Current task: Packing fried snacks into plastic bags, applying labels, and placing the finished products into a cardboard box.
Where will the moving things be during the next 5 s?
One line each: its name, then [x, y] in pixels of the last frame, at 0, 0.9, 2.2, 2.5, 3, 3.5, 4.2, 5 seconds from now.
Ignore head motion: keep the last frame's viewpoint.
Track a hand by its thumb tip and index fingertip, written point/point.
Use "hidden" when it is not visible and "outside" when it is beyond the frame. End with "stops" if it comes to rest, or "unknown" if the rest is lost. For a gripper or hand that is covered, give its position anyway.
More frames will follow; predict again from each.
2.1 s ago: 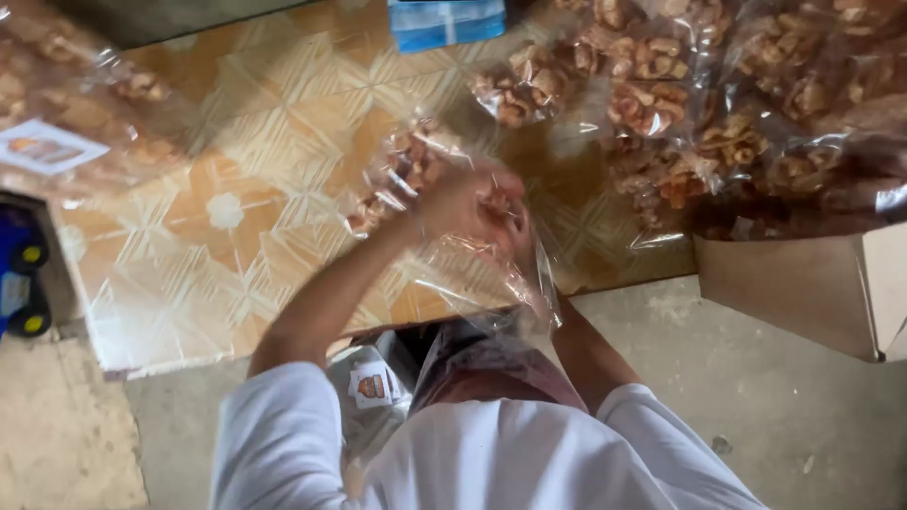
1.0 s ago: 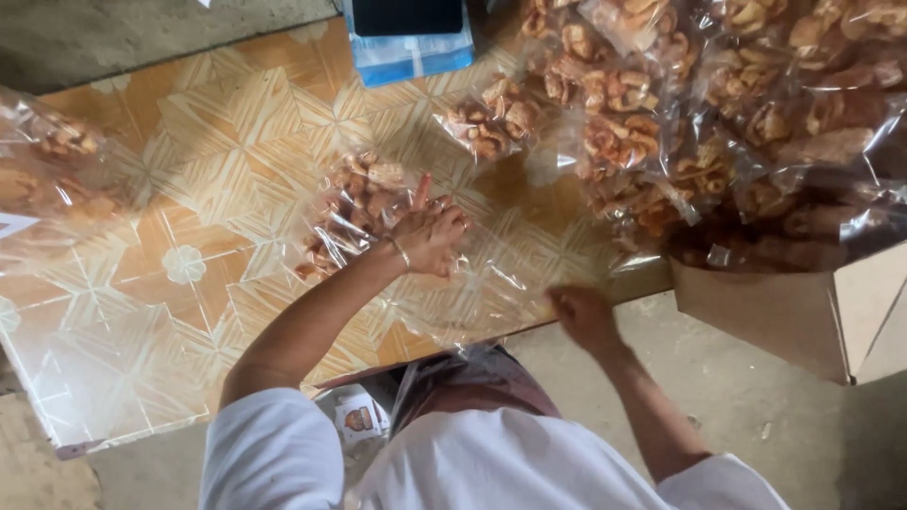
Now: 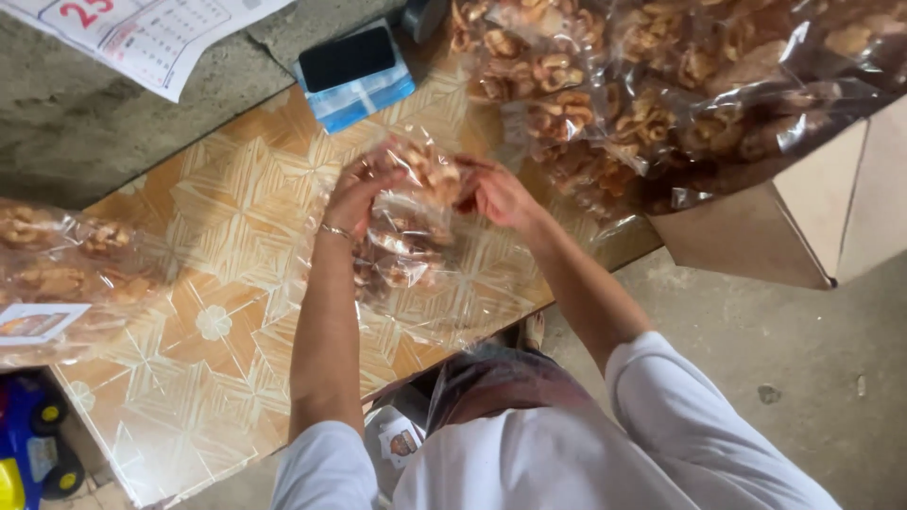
large clear plastic bag: [397, 262] [397, 262] [397, 262] [386, 277] [394, 252] [386, 272] [394, 281] [398, 268]
small packet of fried snacks: [422, 170] [618, 238] [556, 272] [558, 327] [503, 331] [461, 339] [419, 324] [438, 287]
left hand: [407, 174]/[395, 150] [619, 222]/[622, 221] [483, 272]/[472, 237] [468, 310]/[448, 291] [467, 335]/[466, 335] [458, 381]/[446, 377] [504, 377]/[510, 367] [433, 270]/[413, 236]
right hand: [464, 183]/[450, 158] [617, 257]/[633, 218] [589, 295]/[558, 251] [591, 346]/[564, 291] [512, 351]/[502, 316] [474, 348]/[468, 321] [416, 358]/[406, 308] [445, 315]/[440, 292]

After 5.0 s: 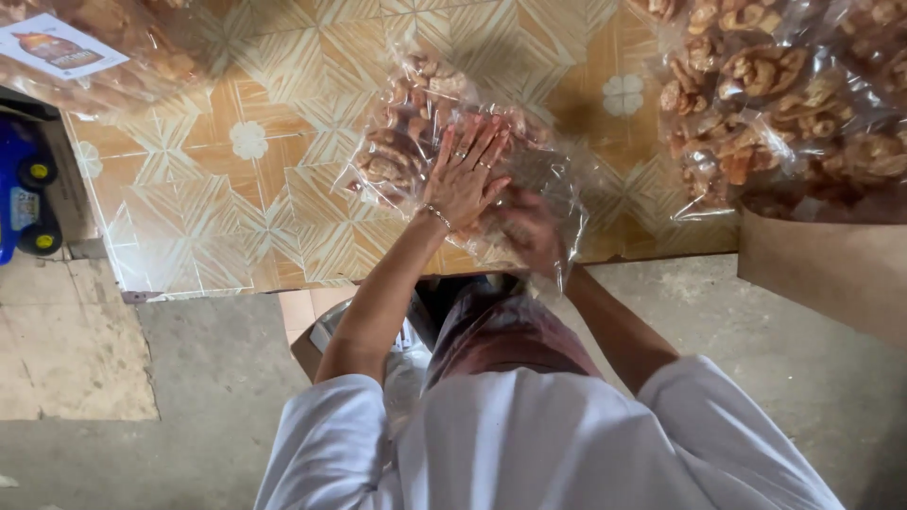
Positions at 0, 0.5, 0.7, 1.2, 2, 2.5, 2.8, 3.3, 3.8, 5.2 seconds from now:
large clear plastic bag: [461, 163] [451, 159] [442, 153] [452, 159] [446, 160] [446, 160] [446, 160] [446, 160] [446, 160] [465, 170]
small packet of fried snacks: hidden hidden hidden [752, 166] [738, 255] [688, 250] [666, 267] [686, 310] [697, 307] [542, 203]
small packet of fried snacks: hidden hidden hidden hidden hidden hidden [744, 223] [744, 223] [671, 231] hidden
left hand: [512, 177]/[507, 130] [504, 167]/[499, 121] [505, 168]/[503, 124] [528, 187]/[547, 168] [757, 167]/[733, 123] [668, 226]/[659, 202] [667, 248]/[666, 225] [713, 268]/[696, 245] [679, 214]/[653, 199] [596, 276]/[604, 249]
right hand: [495, 231]/[500, 205] [512, 192]/[513, 144] [494, 218]/[488, 205] [667, 200]/[692, 170] [747, 275]/[787, 255] [741, 274]/[741, 269] [702, 295]/[707, 255] [704, 320]/[700, 316] [727, 326]/[706, 303] [572, 243]/[563, 186]

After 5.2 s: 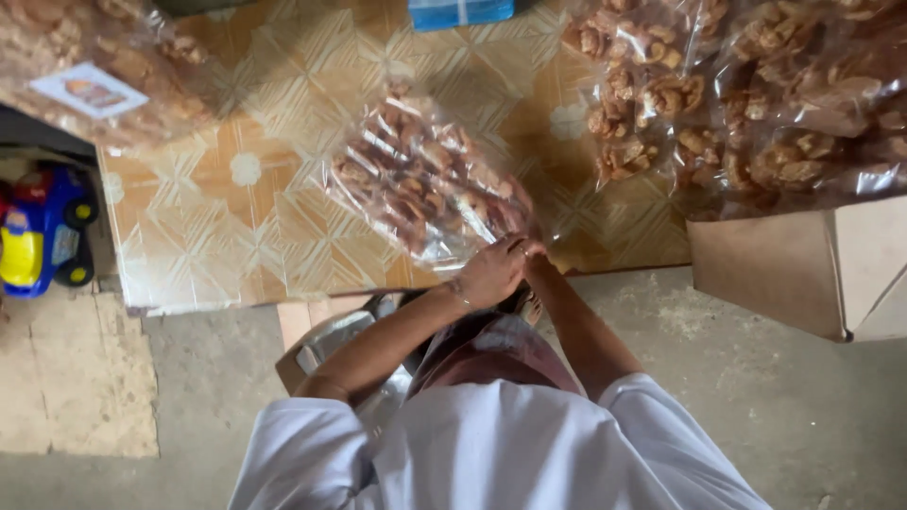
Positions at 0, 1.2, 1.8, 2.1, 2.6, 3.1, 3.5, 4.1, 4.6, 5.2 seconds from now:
small packet of fried snacks: hidden [642, 139] [659, 233] [616, 228] [600, 207] [616, 238] [629, 245] [628, 236] [598, 335] [579, 324]
small packet of fried snacks: hidden hidden hidden [684, 159] [684, 159] [684, 159] [657, 153] [622, 208] [551, 325] hidden
left hand: [533, 268]/[539, 243] [573, 184]/[592, 152] [607, 176]/[615, 108] [579, 185]/[556, 133] [584, 182]/[573, 153] [640, 195]/[602, 186] [650, 161]/[615, 128] [618, 192]/[610, 179] [596, 318]/[565, 267] [497, 320]/[495, 290]
right hand: [519, 244]/[516, 197] [604, 164]/[641, 145] [638, 234]/[658, 209] [639, 225]/[641, 226] [629, 221]/[627, 223] [613, 239]/[646, 220] [656, 245]/[644, 247] [667, 261]/[653, 265] [607, 336]/[593, 306] [591, 334]/[595, 344]

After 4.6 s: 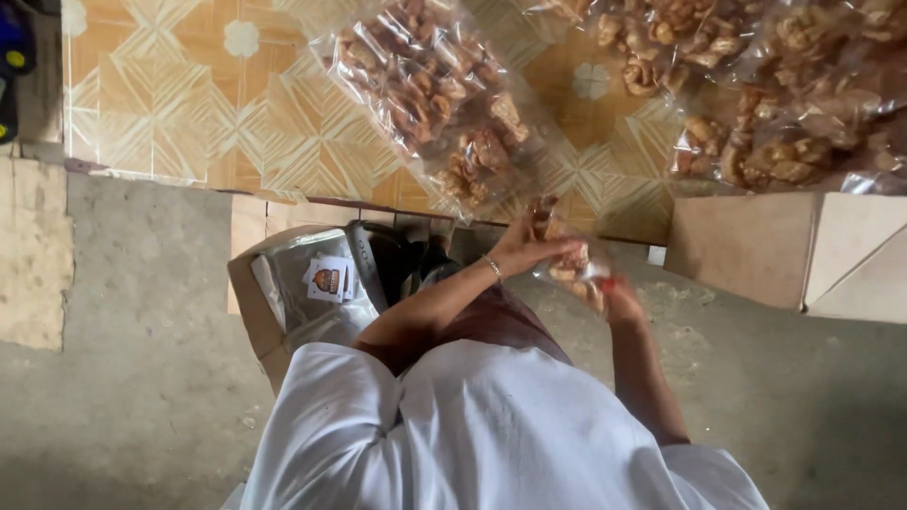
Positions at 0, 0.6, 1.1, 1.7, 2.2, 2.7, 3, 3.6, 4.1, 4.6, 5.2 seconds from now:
small packet of fried snacks: [574, 266] [555, 259] [551, 265] [493, 202] [490, 185] [486, 155] [465, 144] hidden hidden hidden hidden
white printed paper label: [327, 279] [327, 279] [327, 279] [327, 279] [327, 279] [327, 279] [327, 279] [327, 279] [328, 288] [334, 285] [310, 289]
left hand: [580, 245]/[557, 199] [476, 245]/[482, 213] [463, 198]/[452, 188] [465, 174]/[452, 158] [464, 201]/[438, 189] [472, 214]/[466, 211] [479, 221]/[474, 216] [488, 223]/[481, 205] [319, 298]/[319, 317] [320, 303]/[327, 309] [312, 306]/[314, 308]
right hand: [584, 267]/[575, 241] [564, 271]/[567, 280] [548, 277]/[554, 276] [490, 235]/[503, 188] [481, 211]/[500, 165] [473, 186]/[495, 159] [454, 173]/[479, 141] [492, 203]/[512, 147] [473, 270]/[466, 259] [424, 291]/[417, 280] [432, 282]/[420, 268]

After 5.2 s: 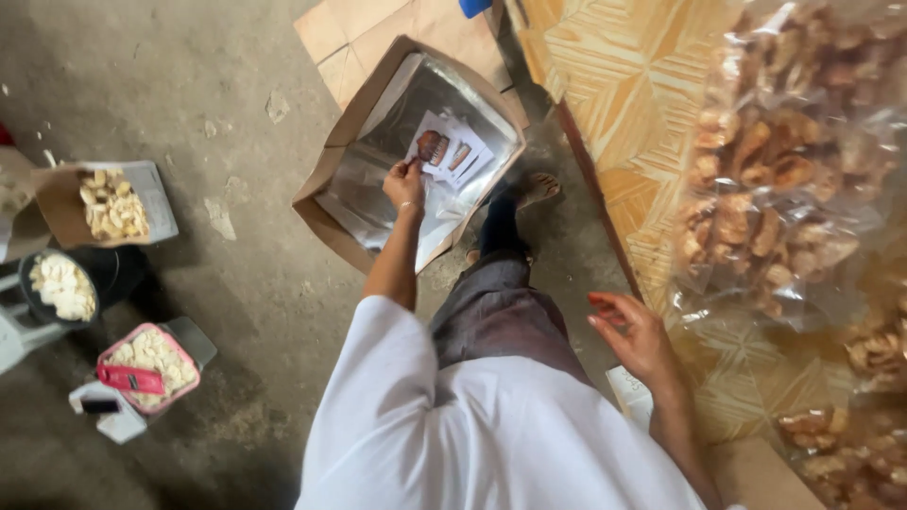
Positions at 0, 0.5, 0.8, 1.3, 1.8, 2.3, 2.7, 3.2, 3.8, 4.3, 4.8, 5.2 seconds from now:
large clear plastic bag: [779, 170] [779, 170] [757, 170] [771, 183] [780, 191] [764, 174] [832, 199] [859, 208] [859, 208] [859, 208] [862, 205] [864, 196]
white printed paper label: [432, 146] [692, 351] [739, 421] [837, 352] [813, 285] [803, 256] [901, 312] stops
small packet of fried snacks: hidden hidden hidden hidden outside outside [895, 377] [856, 398] [890, 455] [860, 418] [850, 326] hidden
small packet of fried snacks: hidden hidden hidden hidden hidden hidden hidden hidden outside [874, 364] [849, 355] [859, 347]
left hand: [420, 164]/[418, 166] [639, 306]/[624, 294] [701, 375]/[723, 373] [684, 337]/[694, 329] [689, 345]/[699, 347] [729, 355]/[738, 356] [890, 279]/outside [864, 340]/[884, 312] [872, 400]/[891, 369] outside [864, 314]/[845, 301] [828, 283]/[857, 284]
right hand: [591, 322]/[593, 297] [692, 342]/[729, 321] [722, 409]/[722, 412] [788, 362]/[769, 354] [740, 331]/[754, 332] [695, 264]/[718, 262] [818, 341]/[827, 356] [797, 362]/[796, 394] [803, 401]/[808, 426] [790, 380]/[806, 393] [787, 297]/[799, 304] [859, 352]/[874, 352]

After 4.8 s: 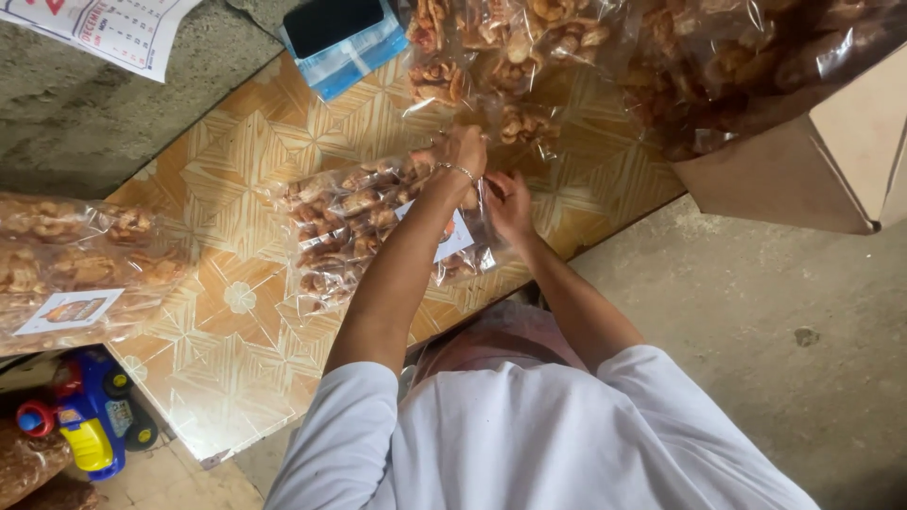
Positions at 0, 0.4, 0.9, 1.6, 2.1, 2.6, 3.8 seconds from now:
large clear plastic bag: [376, 227] [370, 227] [366, 229] [363, 226] [327, 273] [357, 371] [312, 336]
white printed paper label: [442, 229] [442, 229] [442, 229] [442, 229] [365, 262] hidden [359, 277]
small packet of fried snacks: [527, 127] [518, 123] [495, 196] [462, 224] hidden hidden hidden
left hand: [482, 138]/[479, 142] [459, 174]/[462, 139] [457, 167]/[459, 135] [480, 151]/[447, 119] [324, 128]/[332, 119] [253, 246]/[266, 231] [482, 266]/[465, 258]
right hand: [481, 189]/[487, 174] [521, 125]/[518, 117] [501, 198]/[514, 178] [450, 249]/[470, 199] [431, 258]/[393, 231] [441, 348]/[383, 308] [348, 261]/[298, 219]

